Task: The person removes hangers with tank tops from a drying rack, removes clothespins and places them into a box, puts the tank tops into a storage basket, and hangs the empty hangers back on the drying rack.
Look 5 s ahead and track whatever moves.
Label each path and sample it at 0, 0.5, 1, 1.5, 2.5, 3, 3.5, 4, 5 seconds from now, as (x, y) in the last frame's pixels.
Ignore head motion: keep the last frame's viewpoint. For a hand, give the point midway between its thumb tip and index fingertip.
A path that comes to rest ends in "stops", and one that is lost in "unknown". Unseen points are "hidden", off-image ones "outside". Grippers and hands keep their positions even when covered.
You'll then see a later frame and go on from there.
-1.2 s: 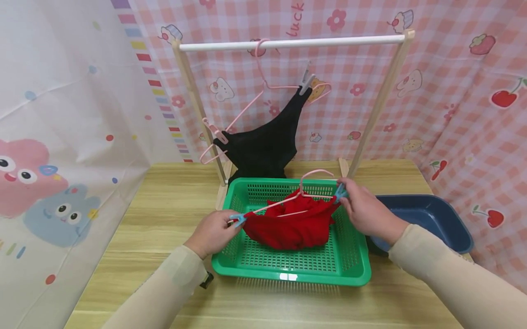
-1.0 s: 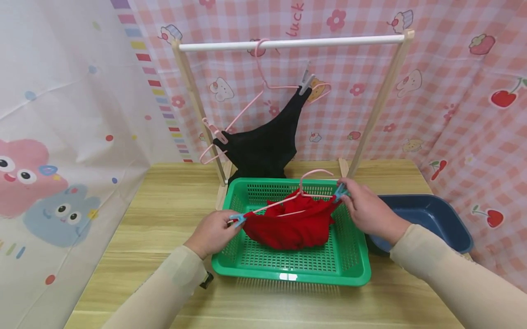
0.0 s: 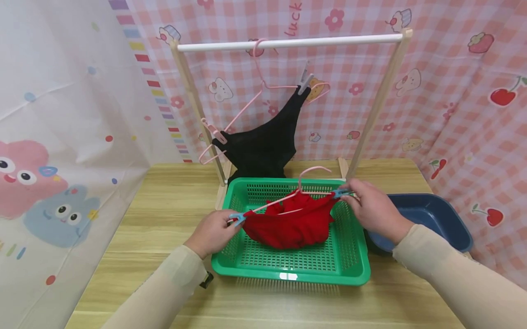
blue clothespin: (343, 193) (346, 192) (356, 191) (372, 193) (386, 213) (386, 226) (381, 228) (377, 231) (374, 233)
right hand: (335, 195) (340, 195) (351, 192) (365, 193) (377, 213) (377, 223) (376, 229) (372, 228) (365, 210)

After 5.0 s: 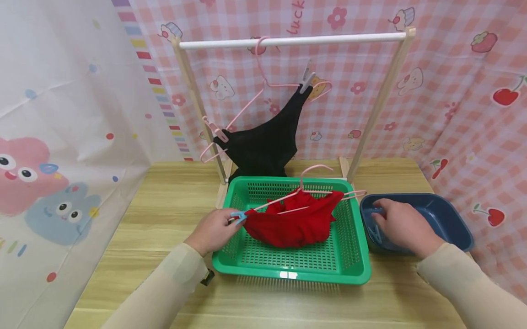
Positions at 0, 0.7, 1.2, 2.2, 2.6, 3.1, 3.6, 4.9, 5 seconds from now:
red tank top: (292, 222) (291, 222) (281, 227) (304, 207) (307, 205) stops
right hand: (366, 209) (326, 208) (287, 214) (251, 210) (248, 209) (244, 214) (241, 219) (234, 220) (234, 221)

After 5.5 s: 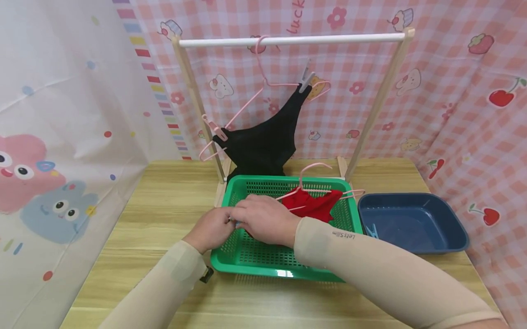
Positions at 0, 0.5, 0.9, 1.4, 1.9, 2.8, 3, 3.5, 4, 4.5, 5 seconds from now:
red tank top: (306, 206) (307, 206) (307, 206) (307, 206) (307, 207) (269, 231) (277, 231) (290, 224) stops
blue clothespin: hidden hidden hidden hidden hidden (262, 208) (272, 208) (315, 207) (356, 198) (381, 200) (385, 213)
right hand: (234, 221) (235, 223) (237, 224) (239, 224) (239, 222) (256, 211) (265, 212) (306, 208) (345, 200) (368, 198) (374, 208)

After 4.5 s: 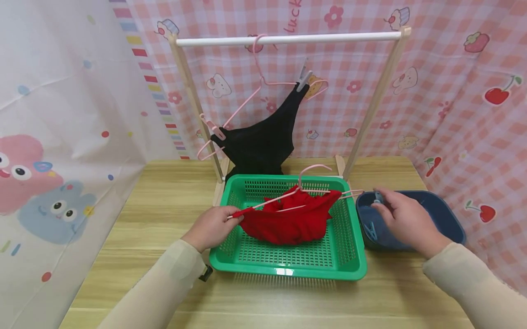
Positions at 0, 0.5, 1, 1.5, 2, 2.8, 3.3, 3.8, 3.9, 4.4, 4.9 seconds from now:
blue clothespin: (378, 198) (382, 211) (383, 218) (382, 221) (380, 222) (380, 224) stops
right hand: (366, 196) (371, 206) (372, 213) (371, 217) (372, 219) (372, 221) (372, 222) (372, 222) (372, 222) (371, 207) (361, 188)

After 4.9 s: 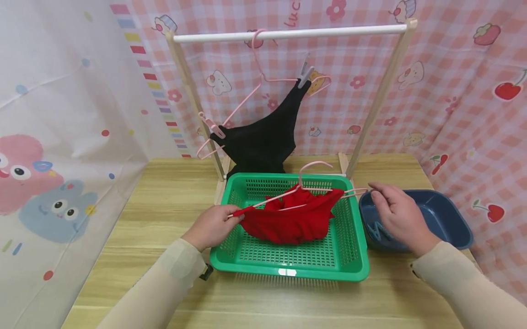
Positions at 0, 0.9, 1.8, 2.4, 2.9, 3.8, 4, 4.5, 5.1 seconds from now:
pink plastic hanger: (300, 188) (300, 189) (299, 189) (298, 185) (295, 183) (285, 184) (283, 184) stops
left hand: (244, 217) (244, 217) (247, 218) (245, 216) (238, 215) (230, 214) (229, 214) stops
right hand: (365, 187) (335, 190) (325, 194) (327, 195) (331, 195) (341, 193) (341, 193) (343, 193) (345, 193)

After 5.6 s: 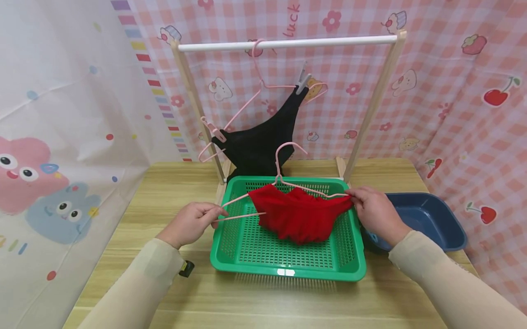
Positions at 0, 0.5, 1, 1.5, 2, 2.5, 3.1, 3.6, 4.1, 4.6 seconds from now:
pink plastic hanger: (279, 182) (280, 181) (279, 181) (278, 179) (277, 179) (275, 178) (272, 172) (275, 175) (278, 177) (282, 180)

